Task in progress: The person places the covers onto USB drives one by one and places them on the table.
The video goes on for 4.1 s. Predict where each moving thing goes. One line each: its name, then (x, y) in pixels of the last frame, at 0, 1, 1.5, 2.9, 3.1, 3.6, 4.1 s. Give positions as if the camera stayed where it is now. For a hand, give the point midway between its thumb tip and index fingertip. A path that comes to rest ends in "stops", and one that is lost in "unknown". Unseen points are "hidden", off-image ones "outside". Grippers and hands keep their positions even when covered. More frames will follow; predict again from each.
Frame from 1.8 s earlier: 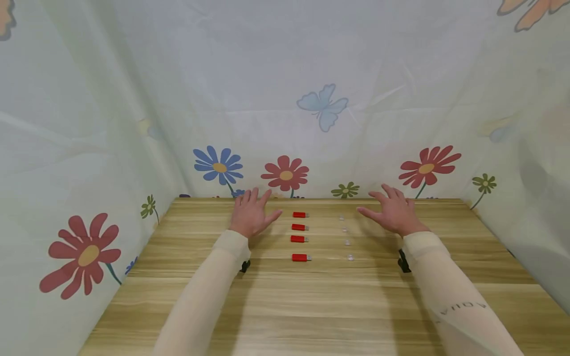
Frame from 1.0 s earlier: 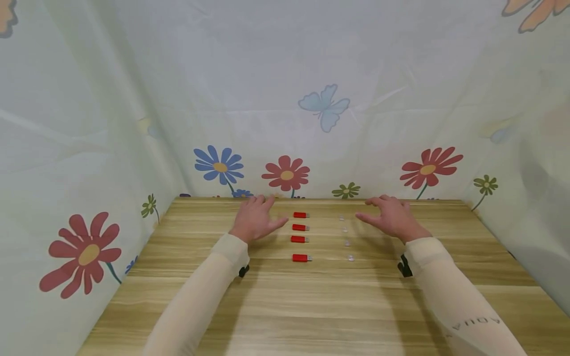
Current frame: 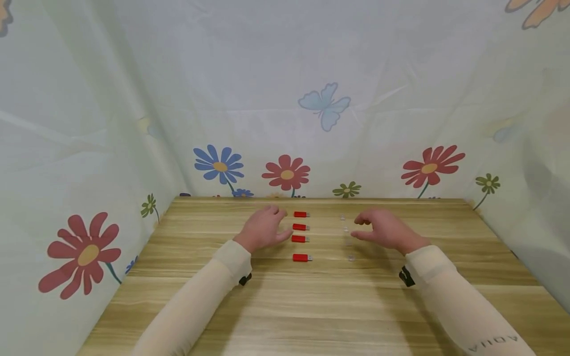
left hand: (293, 222) (308, 252) stops
right hand: (356, 228) (354, 251) (354, 256) (355, 257) (356, 257) (355, 254) (353, 247)

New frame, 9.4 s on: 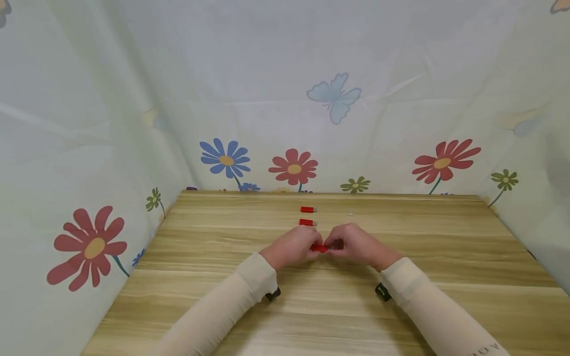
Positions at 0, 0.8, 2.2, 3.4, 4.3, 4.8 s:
left hand: (323, 250) (323, 252) (314, 230) (308, 236) stops
right hand: (327, 249) (326, 251) (348, 234) (357, 237) stops

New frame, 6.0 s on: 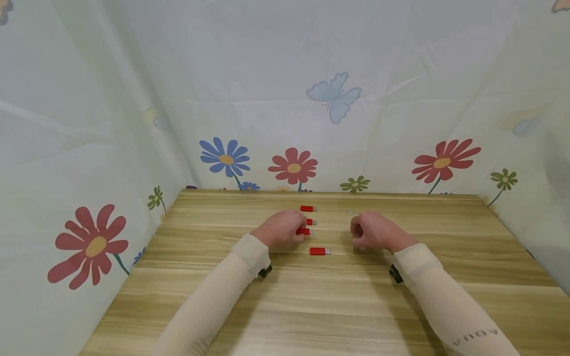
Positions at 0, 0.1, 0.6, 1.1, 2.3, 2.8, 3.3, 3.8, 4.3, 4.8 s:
red USB drive: (305, 231) (305, 231) (309, 233) (314, 235) (316, 238) stops
clear plastic USB cap: hidden hidden (345, 235) (340, 236) (330, 238) stops
left hand: (307, 236) (307, 236) (311, 235) (317, 237) (320, 240) stops
right hand: (358, 237) (357, 237) (349, 236) (342, 235) (330, 239) stops

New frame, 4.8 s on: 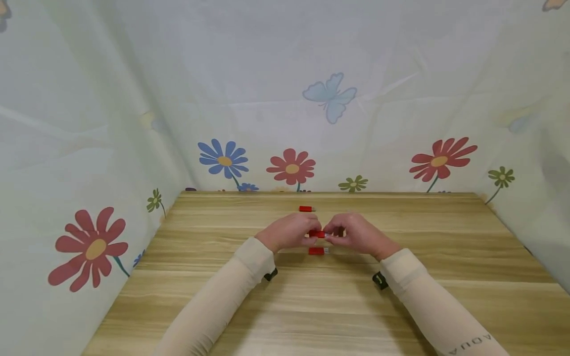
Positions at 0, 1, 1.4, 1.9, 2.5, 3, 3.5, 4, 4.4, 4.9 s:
left hand: (321, 238) (318, 239) (319, 241) (319, 241) (319, 241) (319, 241) (312, 224) stops
right hand: (326, 237) (325, 236) (325, 239) (325, 240) (326, 241) (327, 240) (336, 223) (349, 217) (352, 222) (356, 222)

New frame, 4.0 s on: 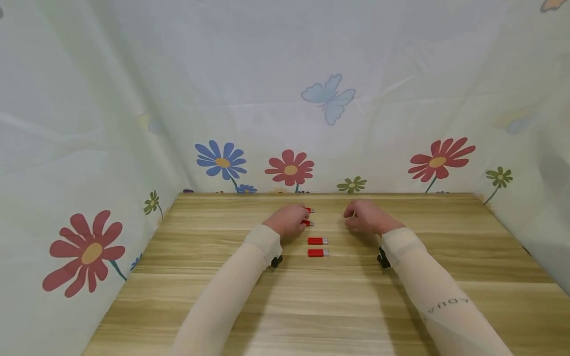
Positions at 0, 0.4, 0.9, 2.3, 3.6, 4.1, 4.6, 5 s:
red USB drive: (306, 223) (306, 224) (306, 224) (304, 224) (309, 233) (310, 241) (312, 246) (314, 249)
clear plastic USB cap: hidden hidden hidden hidden (345, 235) (342, 242) (340, 246) (336, 249)
left hand: (309, 224) (308, 225) (307, 224) (305, 228) (312, 235) (313, 243) (315, 248) (318, 249)
right hand: (348, 218) (350, 223) (354, 223) (356, 227) (348, 236) (344, 243) (343, 247) (338, 250)

